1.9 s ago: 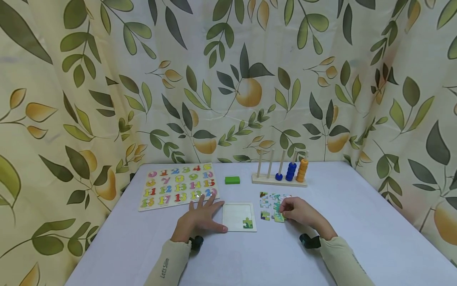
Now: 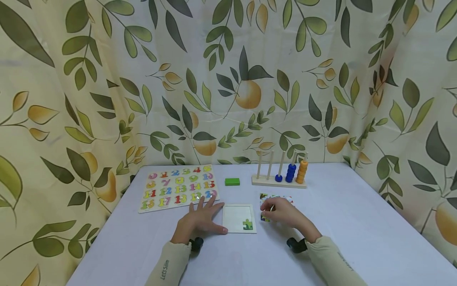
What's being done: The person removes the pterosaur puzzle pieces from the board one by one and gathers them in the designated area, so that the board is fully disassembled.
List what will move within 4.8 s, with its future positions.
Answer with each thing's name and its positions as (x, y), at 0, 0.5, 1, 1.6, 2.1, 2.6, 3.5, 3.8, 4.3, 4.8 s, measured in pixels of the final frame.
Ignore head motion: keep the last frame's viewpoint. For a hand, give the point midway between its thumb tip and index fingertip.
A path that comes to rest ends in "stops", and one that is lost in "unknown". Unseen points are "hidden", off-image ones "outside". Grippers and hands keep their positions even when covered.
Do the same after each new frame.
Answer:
green corner jigsaw piece: (248, 225) (248, 225) (248, 225) (247, 225) (247, 223) (246, 224) (247, 223) (249, 221) (253, 218) (260, 217)
right hand: (270, 214) (260, 215) (256, 218) (256, 223) (256, 223) (256, 221) (257, 217) (259, 215) (262, 213) (268, 212)

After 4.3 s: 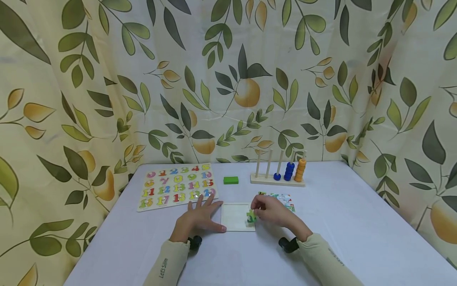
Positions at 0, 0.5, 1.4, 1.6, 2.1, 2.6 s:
green corner jigsaw piece: (251, 216) (258, 215) (276, 211) (281, 210) (294, 210) (294, 215)
right hand: (261, 211) (267, 210) (284, 206) (289, 205) (301, 205) (304, 209)

